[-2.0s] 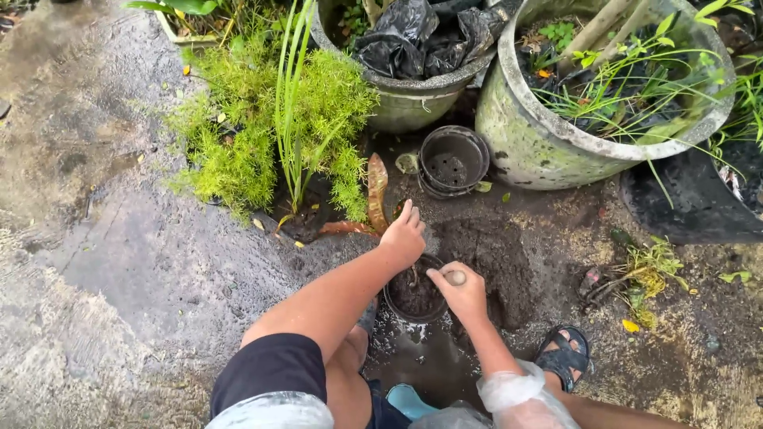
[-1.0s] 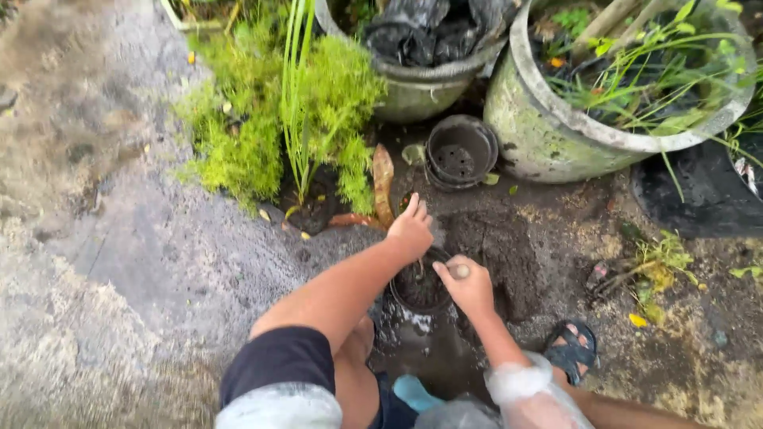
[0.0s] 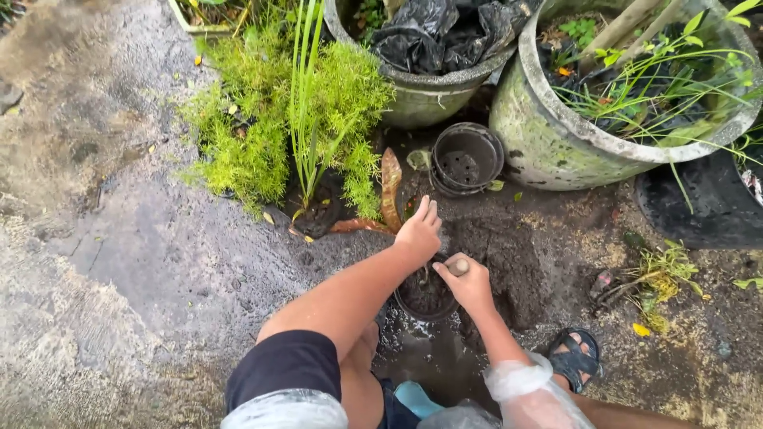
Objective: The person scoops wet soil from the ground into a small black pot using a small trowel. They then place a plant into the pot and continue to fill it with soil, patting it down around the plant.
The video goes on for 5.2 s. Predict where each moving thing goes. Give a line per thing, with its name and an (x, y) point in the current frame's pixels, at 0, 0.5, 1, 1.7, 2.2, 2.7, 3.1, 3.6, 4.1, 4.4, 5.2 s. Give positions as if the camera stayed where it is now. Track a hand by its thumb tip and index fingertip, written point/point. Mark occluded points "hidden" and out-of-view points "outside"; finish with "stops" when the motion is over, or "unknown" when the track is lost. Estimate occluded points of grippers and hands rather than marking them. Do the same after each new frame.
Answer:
small wooden-handled trowel: (455, 267) (455, 268) (463, 269) (469, 280) (464, 294) (438, 297) (441, 295) (452, 285) (444, 288) (446, 295) (435, 303)
small plant with reddish-orange leaves: (399, 225) (400, 223) (399, 223) (397, 220) (396, 221) (398, 222) (397, 222) (397, 223) (404, 222) (407, 222) (414, 215)
right hand: (439, 265)/(446, 269) (437, 268)/(445, 270) (451, 264)/(461, 268) (448, 271)/(461, 276) (441, 286)/(457, 290) (419, 293)/(436, 300) (422, 289)/(435, 300) (437, 288)/(445, 281) (432, 286)/(443, 283) (438, 295)/(451, 294) (449, 309)/(457, 312)

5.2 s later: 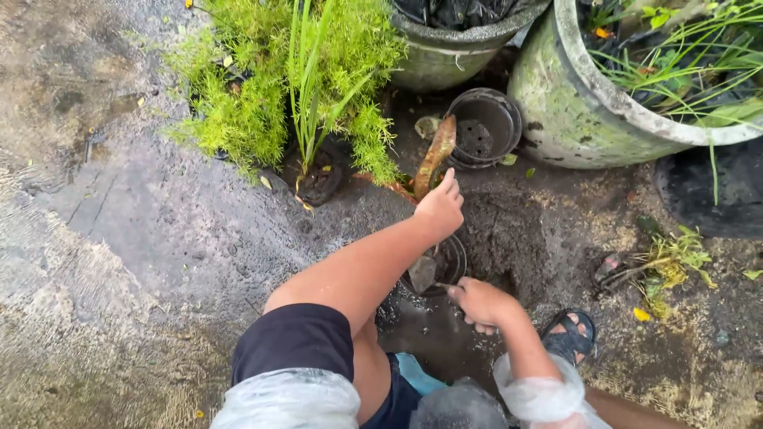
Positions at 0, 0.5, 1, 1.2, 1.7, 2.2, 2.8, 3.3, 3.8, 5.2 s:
small wooden-handled trowel: (441, 284) (430, 279) (425, 278) (423, 277) (426, 274) (426, 277) (429, 280) (435, 276) (437, 278) (442, 283)
small plant with reddish-orange leaves: (424, 192) (423, 194) (424, 194) (424, 196) (420, 199) (421, 196) (420, 197) (417, 198) (416, 198) (413, 206)
right hand: (456, 291)/(463, 294) (434, 284)/(446, 283) (432, 282)/(444, 271) (431, 282)/(444, 269) (430, 282)/(440, 271) (439, 285)/(445, 291) (446, 284)/(452, 287) (449, 282)/(454, 276) (447, 272)/(453, 271) (452, 273)/(454, 276)

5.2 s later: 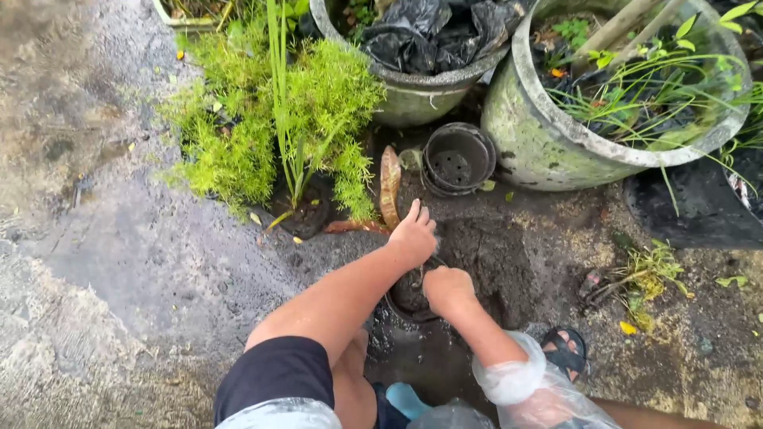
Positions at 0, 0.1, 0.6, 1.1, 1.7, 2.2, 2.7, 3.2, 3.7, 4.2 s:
right hand: (438, 290)/(440, 293) (433, 282)/(442, 289) (422, 290)/(435, 290) (420, 282)/(431, 282) (420, 295)/(428, 292) (424, 294)/(431, 290) (428, 303)/(430, 297) (434, 299)/(434, 292) (425, 304)/(436, 294) (431, 299)/(433, 292)

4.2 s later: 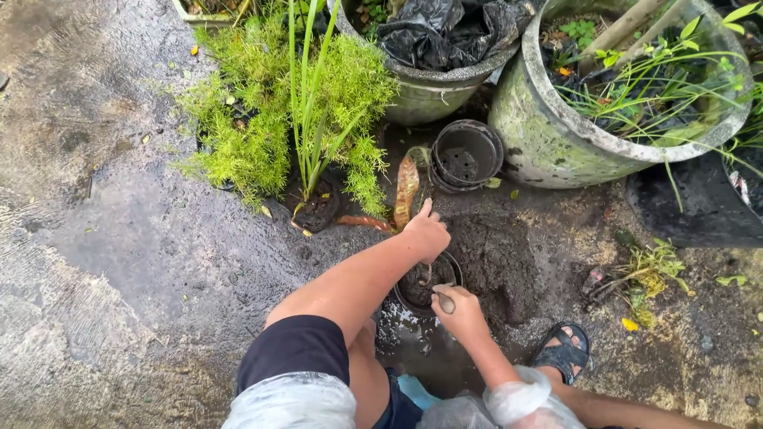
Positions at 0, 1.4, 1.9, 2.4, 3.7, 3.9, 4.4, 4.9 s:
small wooden-handled trowel: (444, 302) (449, 291) (445, 288) (448, 286) (448, 282) (444, 284) stops

